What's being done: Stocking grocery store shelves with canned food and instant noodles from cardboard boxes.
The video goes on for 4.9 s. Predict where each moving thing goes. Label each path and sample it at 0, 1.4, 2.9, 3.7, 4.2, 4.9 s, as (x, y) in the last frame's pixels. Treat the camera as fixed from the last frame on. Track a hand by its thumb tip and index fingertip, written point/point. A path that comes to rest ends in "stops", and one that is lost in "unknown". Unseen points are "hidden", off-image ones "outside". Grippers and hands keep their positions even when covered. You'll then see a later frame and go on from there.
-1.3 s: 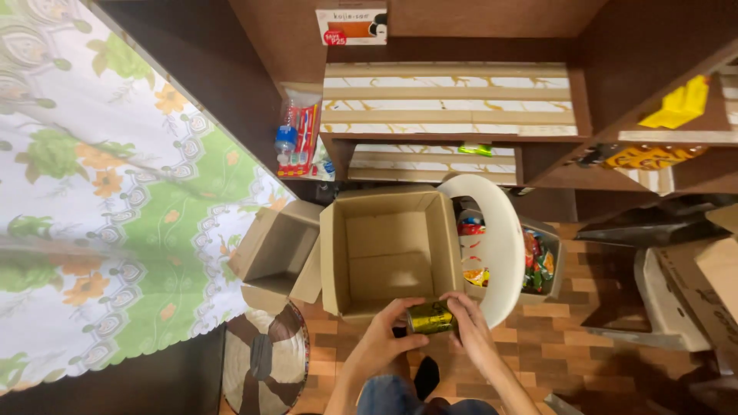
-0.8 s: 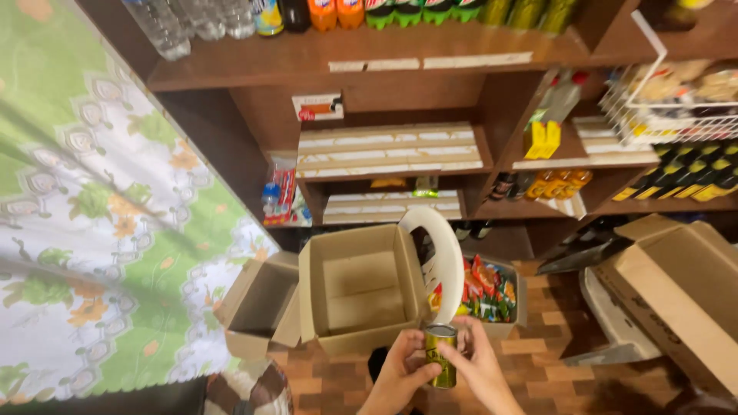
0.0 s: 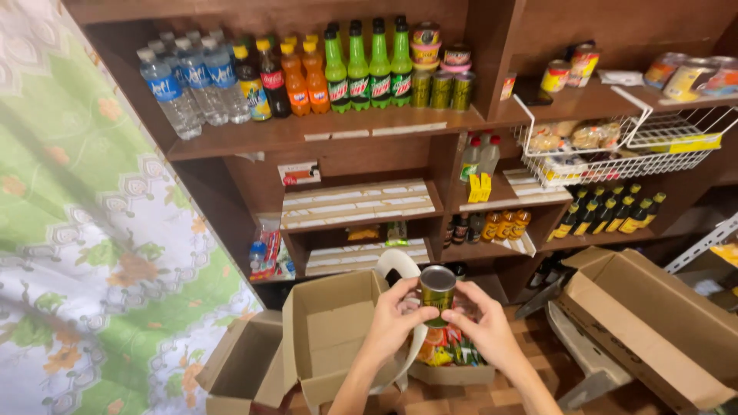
gold-green food can: (436, 295) (452, 115) (453, 104) (453, 104) hidden hidden
empty cardboard box with yellow tape: (340, 334) (340, 334) (340, 334) (340, 334) (343, 335) (276, 385)
white plastic chair: (400, 277) (400, 277) (400, 277) (400, 277) (405, 290) (375, 348)
left hand: (436, 314)/(432, 283) (456, 116)/(446, 101) (448, 120)/(443, 108) (372, 399)/(364, 373) (349, 377)/(344, 369) (287, 374)/(281, 372)
right hand: (444, 316)/(445, 286) (458, 120)/(461, 105) (458, 126)/(472, 106) (409, 372)/(405, 361) (401, 374)/(398, 362) outside

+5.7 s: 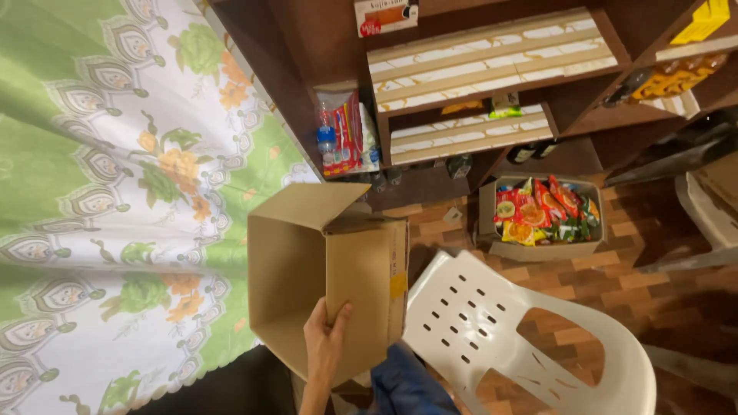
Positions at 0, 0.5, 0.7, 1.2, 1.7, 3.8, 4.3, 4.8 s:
empty cardboard box with yellow tape: (329, 282) (356, 240) (413, 227) (478, 214) (455, 221) (437, 229) stops
white plastic chair: (523, 324) (516, 376) (542, 356) (506, 296) hidden hidden hidden hidden
left hand: (347, 298)/(344, 299) (358, 279)/(358, 274) (387, 267)/(386, 257) (424, 214)/(428, 218) (404, 227)/(415, 231) (458, 266)/(436, 251) (468, 232)/(458, 216) (485, 218)/(476, 217)

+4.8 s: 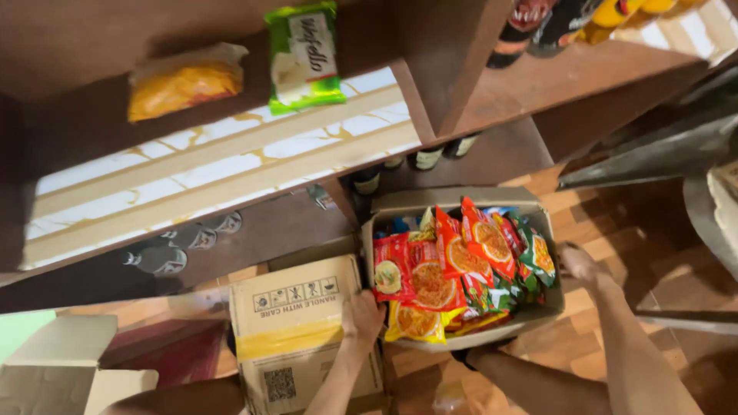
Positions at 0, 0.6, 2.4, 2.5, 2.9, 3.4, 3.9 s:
cardboard box of noodle packets: (464, 271) (459, 270) outside (359, 346) (346, 359) (307, 386) outside
left hand: (383, 308)/(369, 307) (375, 306)/(371, 301) outside outside outside (185, 368)/(180, 377) (195, 403)/(191, 406)

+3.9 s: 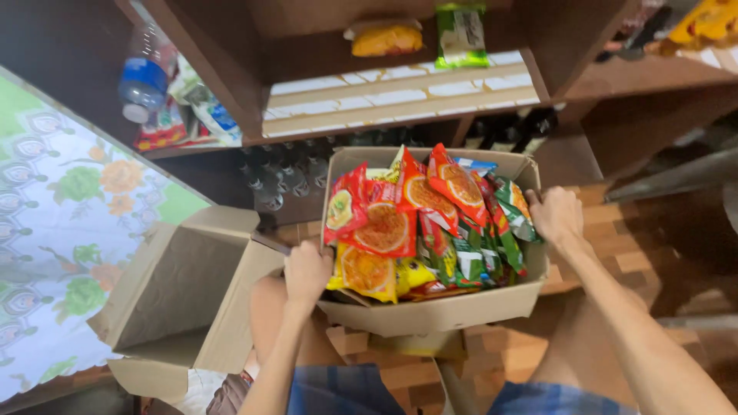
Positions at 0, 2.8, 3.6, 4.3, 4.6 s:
red pancit canton packet: (424, 194) (424, 194) (388, 204) (365, 211) (388, 200)
red-orange pancit canton packet: (457, 184) (457, 184) (426, 168) (428, 177) (450, 168)
left hand: (328, 244)/(321, 249) (406, 222)/(402, 190) unknown
right hand: (528, 187)/(544, 205) (415, 235)/(409, 181) (426, 203)/(423, 180) (451, 200)/(461, 176) (436, 230)/(459, 192)

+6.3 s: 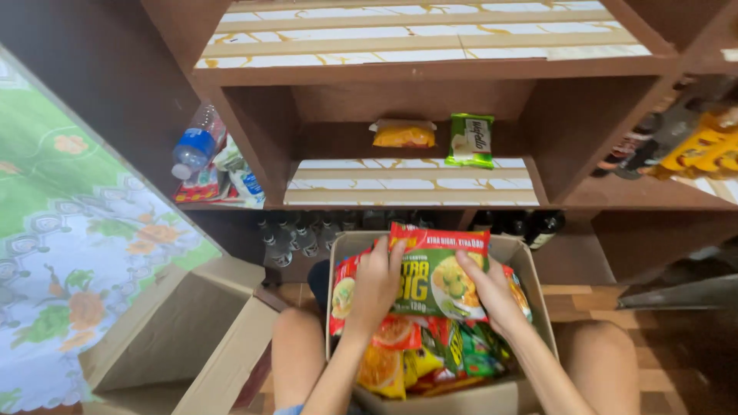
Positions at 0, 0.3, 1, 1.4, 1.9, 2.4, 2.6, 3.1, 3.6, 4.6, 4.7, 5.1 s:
green Xtra Big noodle packet: (438, 273) (434, 272) (445, 290) (438, 298) (444, 333) outside outside (477, 408) (437, 315) (436, 323) (429, 326) (403, 303)
left hand: (402, 243)/(395, 248) (397, 236)/(394, 244) (409, 256)/(399, 276) (391, 258)/(406, 264) (409, 362)/(405, 324) outside/(411, 378) outside outside/(400, 325) (387, 289)/(395, 267) (420, 305)/(419, 307) (397, 303)/(398, 304) (349, 267)/(356, 263)
right hand: (458, 256)/(451, 254) (473, 255)/(460, 263) (489, 259)/(476, 260) (464, 305)/(460, 290) (487, 352)/(481, 329) outside/(554, 386) outside (521, 406)/(525, 362) (470, 311)/(469, 272) (449, 321)/(442, 310) (461, 325)/(450, 313) (476, 317)/(470, 278)

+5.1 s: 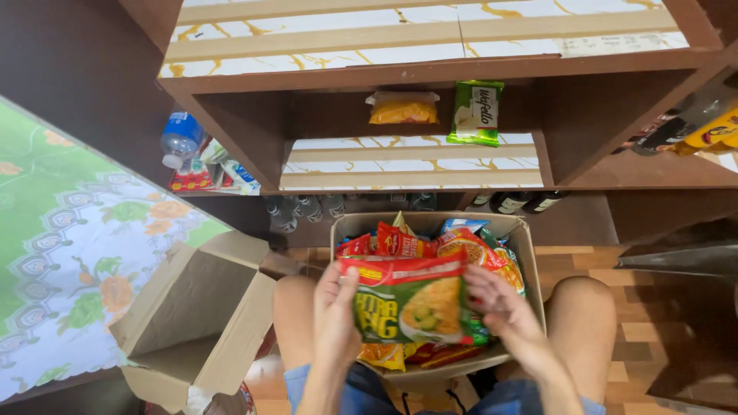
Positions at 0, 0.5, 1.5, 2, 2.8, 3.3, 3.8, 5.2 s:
green Xtra Big noodle packet: (406, 300) (446, 322) (446, 351) (430, 277) hidden hidden hidden hidden
left hand: (352, 267)/(360, 261) (417, 331)/(389, 266) (430, 344)/(388, 287) (369, 277)/(369, 254) unknown
right hand: (477, 311)/(473, 271) (477, 331)/(485, 275) (460, 361)/(477, 302) (481, 269)/(472, 249) unknown

